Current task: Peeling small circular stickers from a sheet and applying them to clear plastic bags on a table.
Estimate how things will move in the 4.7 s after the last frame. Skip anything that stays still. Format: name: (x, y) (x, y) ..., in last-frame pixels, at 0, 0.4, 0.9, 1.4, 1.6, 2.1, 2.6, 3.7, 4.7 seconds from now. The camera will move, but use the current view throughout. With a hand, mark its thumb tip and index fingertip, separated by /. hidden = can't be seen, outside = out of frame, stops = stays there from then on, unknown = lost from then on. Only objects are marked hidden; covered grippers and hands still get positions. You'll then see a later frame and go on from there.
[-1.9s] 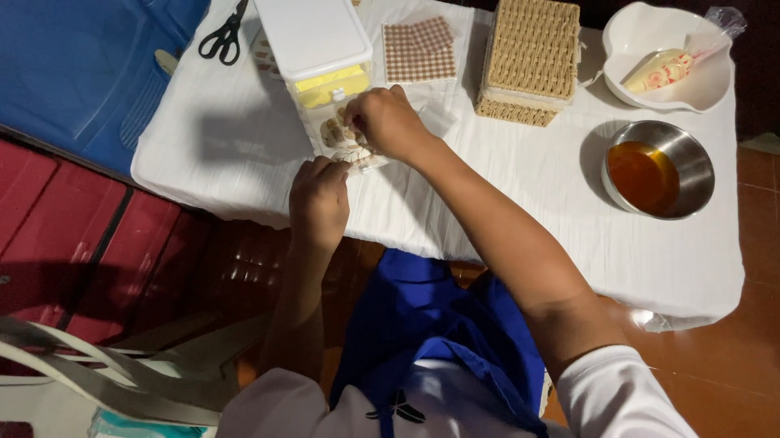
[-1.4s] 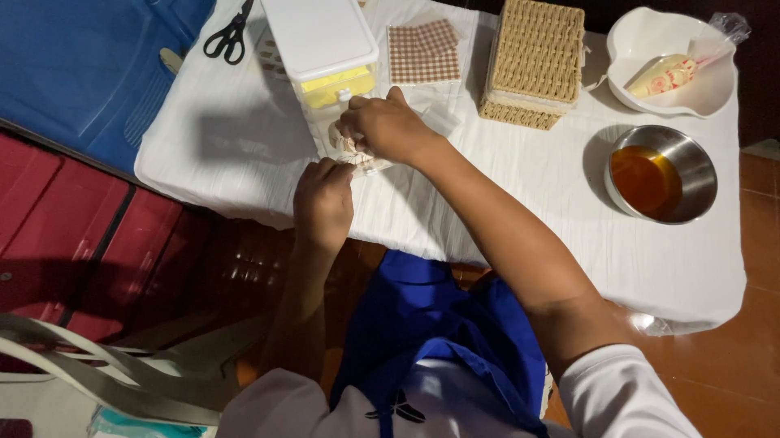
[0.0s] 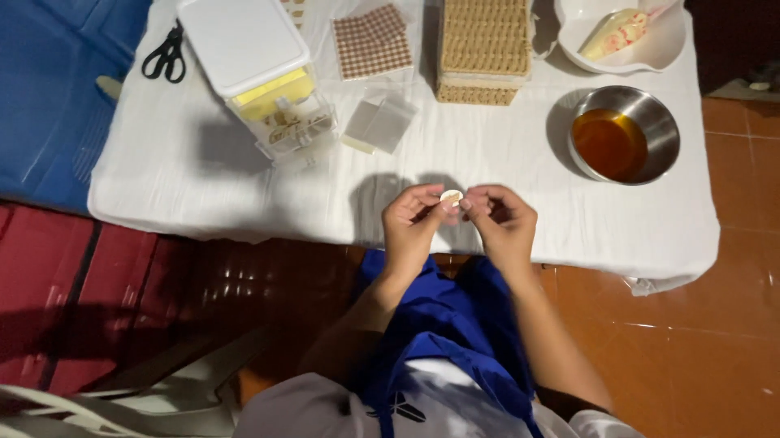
small round sticker with white backing: (451, 198) (463, 208) (458, 216) (471, 214) (475, 216) (469, 219) (470, 216) (475, 218) (475, 226)
left hand: (450, 201)/(444, 186) (469, 211)/(469, 206) (459, 213)/(467, 215) (467, 215)/(475, 215) (472, 218)/(478, 214) (470, 219)/(473, 212) (472, 216)/(481, 215) (470, 215)/(479, 215) (486, 226)/(488, 216)
right hand: (461, 201)/(470, 191) (468, 210)/(473, 205) (469, 217)/(469, 218) (473, 215)/(478, 216) (478, 216)/(483, 219) (480, 219)/(489, 217) (481, 212)/(484, 213) (478, 222)/(481, 227) (482, 234)/(484, 230)

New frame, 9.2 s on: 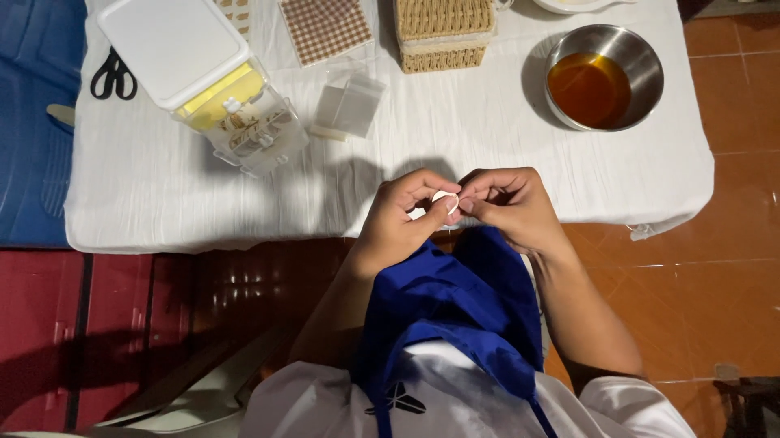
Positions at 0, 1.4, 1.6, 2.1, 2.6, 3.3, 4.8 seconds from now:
small round sticker with white backing: (447, 202) (458, 180) (464, 180) (465, 180) (459, 190) (457, 176) (452, 188)
left hand: (456, 200)/(461, 186) (455, 188)/(452, 182) (461, 190)/(465, 187) (469, 191)/(454, 178) (451, 188)/(456, 187) (451, 170)/(460, 174) (455, 181)/(464, 170)
right hand: (453, 213)/(455, 204) (466, 191)/(469, 190) (466, 191)/(467, 192) (469, 178)/(476, 168) (457, 189)/(466, 179) (463, 175)/(463, 180) (461, 193)/(462, 186)

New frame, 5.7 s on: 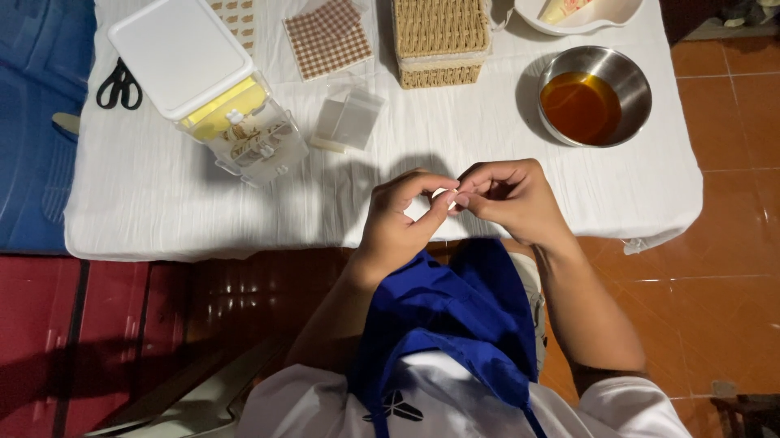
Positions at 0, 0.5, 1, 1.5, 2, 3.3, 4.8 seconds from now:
small round sticker with white backing: (447, 197) (449, 200) (450, 201) (451, 200) (452, 200) (446, 183) (428, 177)
left hand: (453, 191)/(458, 181) (459, 195)/(463, 185) (460, 196)/(465, 188) (460, 195)/(465, 189) (462, 195)/(465, 187) (442, 185)/(444, 188) (425, 183)/(408, 182)
right hand: (457, 204)/(457, 197) (460, 200)/(463, 196) (462, 205)/(464, 200) (462, 206)/(465, 202) (461, 206)/(464, 199) (449, 192)/(449, 189) (433, 178)/(431, 170)

